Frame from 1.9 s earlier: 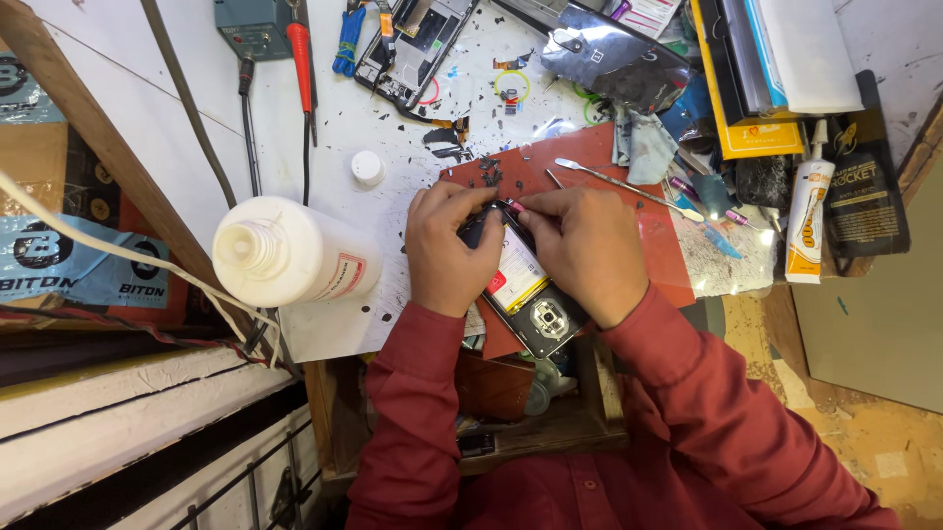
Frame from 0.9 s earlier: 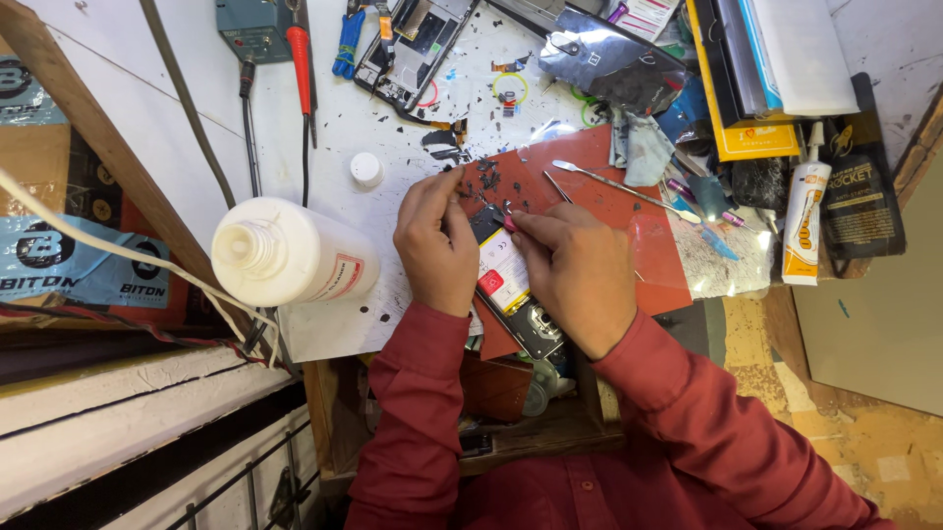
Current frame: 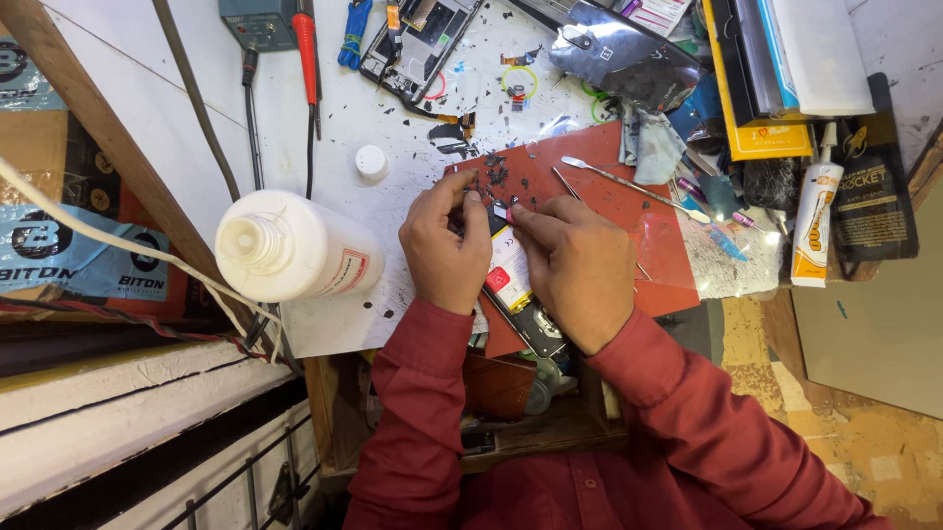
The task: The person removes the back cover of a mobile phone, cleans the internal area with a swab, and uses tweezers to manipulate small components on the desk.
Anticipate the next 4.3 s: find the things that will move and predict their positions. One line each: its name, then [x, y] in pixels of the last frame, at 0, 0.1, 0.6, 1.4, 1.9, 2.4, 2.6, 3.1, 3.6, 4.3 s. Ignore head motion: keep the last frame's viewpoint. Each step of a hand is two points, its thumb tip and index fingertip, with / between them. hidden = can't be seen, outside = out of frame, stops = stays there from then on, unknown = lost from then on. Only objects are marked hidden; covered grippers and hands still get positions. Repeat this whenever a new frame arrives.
black phone with exposed battery: [510, 281] [512, 283] [510, 282] [524, 279] [519, 279] [533, 280] [529, 279] [517, 281] stops
pink utility knife: [510, 215] [509, 216] [513, 211] [529, 213] [527, 215] [532, 210] [544, 210] [521, 216] [513, 213] [502, 227]
left hand: [472, 195]/[471, 176] [472, 195]/[471, 176] [473, 198]/[473, 181] [497, 197]/[492, 202] [485, 183]/[486, 177] [513, 207]/[512, 200] [508, 201]/[504, 199] [457, 192]/[469, 164] [462, 188]/[469, 164] [471, 215]/[472, 195]
right hand: [518, 229]/[515, 211] [514, 230]/[513, 212] [519, 226]/[518, 210] [536, 223]/[537, 211] [531, 225]/[532, 210] [537, 214]/[536, 205] [553, 222]/[552, 208] [526, 228]/[525, 208] [515, 224]/[517, 211] [514, 243]/[509, 228]

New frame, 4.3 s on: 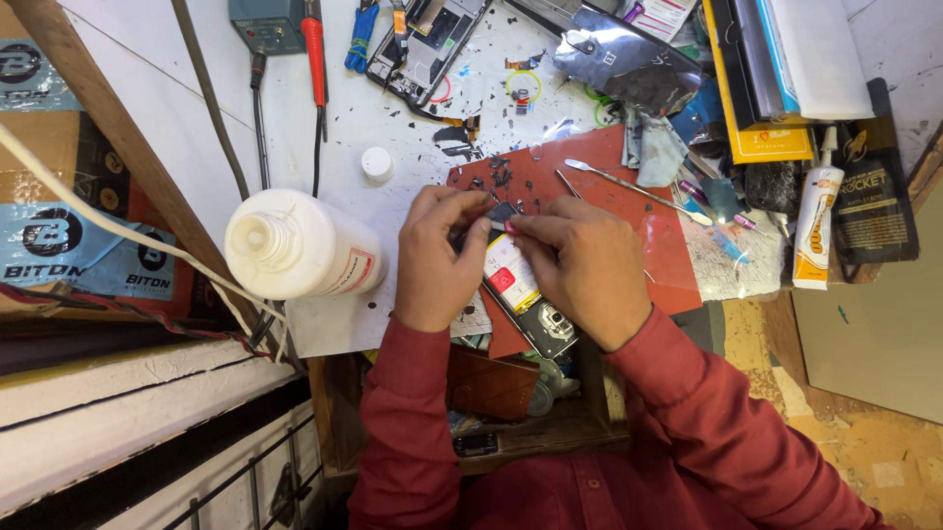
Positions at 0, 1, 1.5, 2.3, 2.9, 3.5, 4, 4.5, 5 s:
pink utility knife: [508, 227] [492, 231] [496, 230] [490, 234] [501, 232] [502, 241] [484, 240] [485, 233] [491, 241]
left hand: [477, 215]/[479, 195] [447, 199]/[444, 182] [470, 223]/[465, 226] [474, 245]/[466, 219] [471, 236]/[468, 232] [441, 207]/[440, 210] [430, 214]/[435, 192] [472, 238]/[463, 233] [461, 232]/[455, 233]
right hand: [520, 242]/[515, 227] [505, 244]/[496, 228] [508, 242]/[500, 222] [501, 247]/[490, 229] [513, 245]/[507, 226] [512, 253]/[507, 235] [499, 252]/[488, 239] [502, 243]/[491, 229] [500, 253]/[497, 232]

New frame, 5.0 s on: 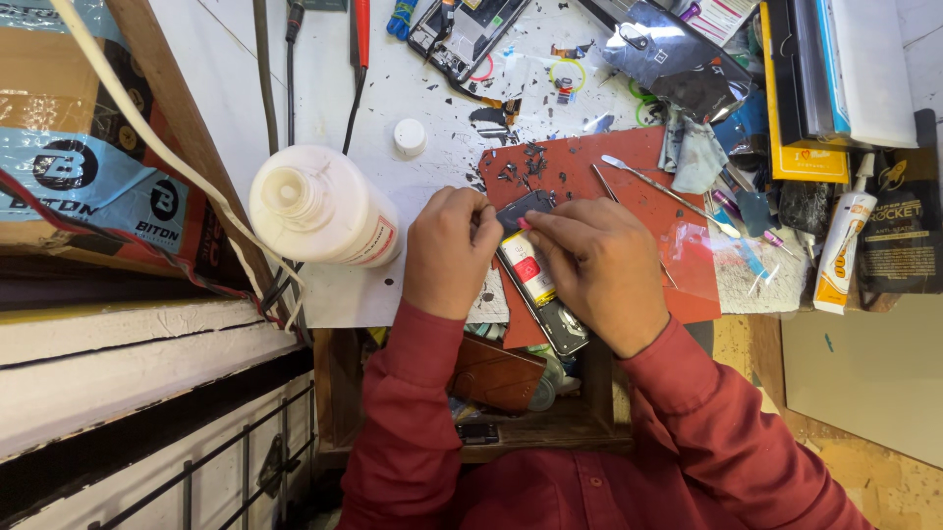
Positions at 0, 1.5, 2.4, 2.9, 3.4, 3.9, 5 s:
black phone with exposed battery: [529, 272] [520, 268] [525, 270] [522, 267] [522, 266] [512, 252] [518, 261]
pink utility knife: [525, 224] [507, 217] [512, 224] stops
left hand: [489, 212]/[483, 213] [498, 227]/[489, 206] [477, 198]/[477, 198] [498, 226]/[491, 202] [498, 236]/[489, 208] [501, 237]/[488, 214] [506, 240]/[485, 215]
right hand: [533, 238]/[533, 216] [522, 226]/[515, 215] [520, 240]/[516, 225] [530, 233]/[518, 215] [520, 238]/[510, 224] stops

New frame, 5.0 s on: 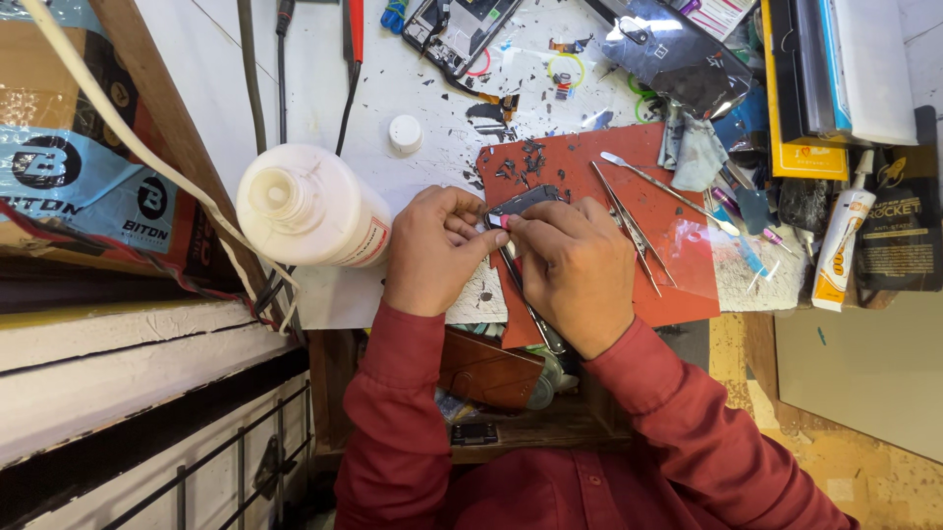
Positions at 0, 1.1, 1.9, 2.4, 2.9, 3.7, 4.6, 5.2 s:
black phone with exposed battery: [513, 258] [548, 270] [540, 243] [540, 243] [529, 255] [518, 265] stops
pink utility knife: [505, 221] [578, 189] [679, 167] stops
metal tweezers: [632, 224] [632, 224] [620, 197] [716, 157] [572, 220] [542, 247] [560, 252] [551, 254]
left hand: [500, 236]/[479, 210] [511, 218]/[494, 190] [438, 153]/[443, 119] [432, 154]/[439, 128] [439, 158]/[454, 153] [430, 161]/[444, 154] stops
right hand: [519, 240]/[508, 222] [587, 198]/[582, 187] [613, 221]/[631, 204] [688, 199]/[695, 197] [524, 226]/[526, 210] [503, 229]/[516, 225] [514, 231]/[524, 228] [515, 231]/[525, 229]

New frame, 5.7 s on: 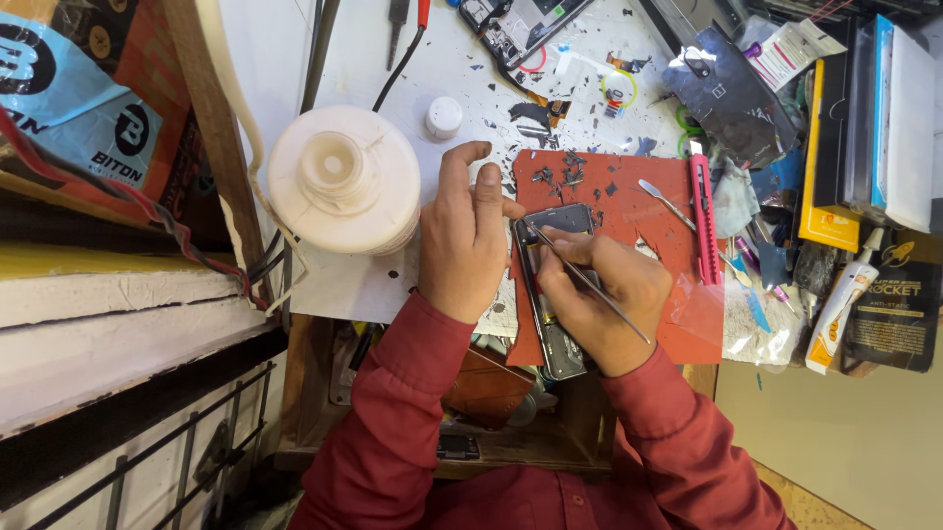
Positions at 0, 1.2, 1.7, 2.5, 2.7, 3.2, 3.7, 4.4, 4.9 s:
black phone with exposed battery: [542, 290] [546, 288] [562, 291] [549, 281] [547, 282] [543, 284] [545, 259] [543, 256] [545, 278]
metal tweezers: [592, 286] [587, 302] [649, 285] [619, 258] [619, 261] [606, 265] [596, 281] [593, 274] [606, 262]
left hand: [491, 165]/[490, 151] [495, 169]/[499, 160] [548, 205]/[549, 214] [502, 172]/[479, 151] [497, 168]/[475, 144] [489, 171]/[472, 150] [482, 168]/[461, 137] [481, 172]/[453, 131] [485, 167]/[459, 125]
right hand: [550, 249]/[566, 248] [548, 260]/[562, 261] [590, 264]/[612, 248] [555, 244]/[568, 234] [557, 238]/[571, 235] [547, 252]/[573, 240] [545, 252]/[562, 254] [542, 244]/[559, 251] [561, 238]/[578, 247]

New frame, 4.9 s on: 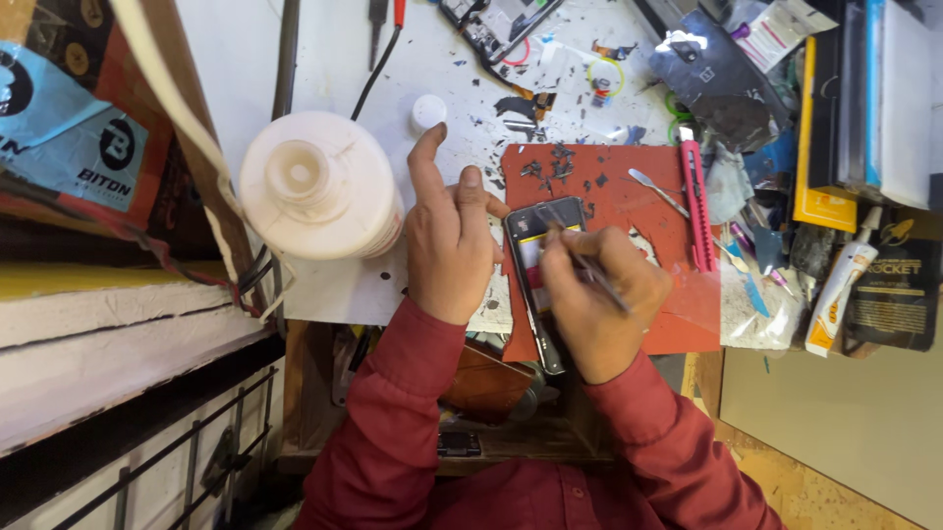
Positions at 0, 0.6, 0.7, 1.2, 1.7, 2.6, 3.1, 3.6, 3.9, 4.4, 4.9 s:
black phone with exposed battery: [536, 280] [568, 280] [571, 281] [571, 277] [569, 276] [588, 293] [677, 327] [674, 301] [670, 358] [604, 332] [501, 286]
metal tweezers: [591, 269] [699, 264] [694, 260] [678, 258] [668, 246] [713, 280] [863, 233] stops
left hand: [472, 168]/[445, 125] [555, 209]/[532, 209] [555, 214]/[532, 208] [563, 234]/[539, 205] [561, 243]/[539, 203] [582, 224]/[573, 200] [562, 229]/[526, 224] [572, 289]/[574, 278] [602, 302]/[655, 275] [541, 277]/[627, 250] [449, 240]/[515, 200]
right hand: [553, 238]/[570, 247] [640, 224]/[659, 228] [635, 228]/[655, 223] [624, 224]/[625, 236] [606, 227]/[611, 229] [626, 235]/[636, 227] [699, 355]/[786, 294] [643, 364]/[757, 260] [647, 447]/[786, 343] [724, 442]/[752, 388] [675, 416]/[667, 396]

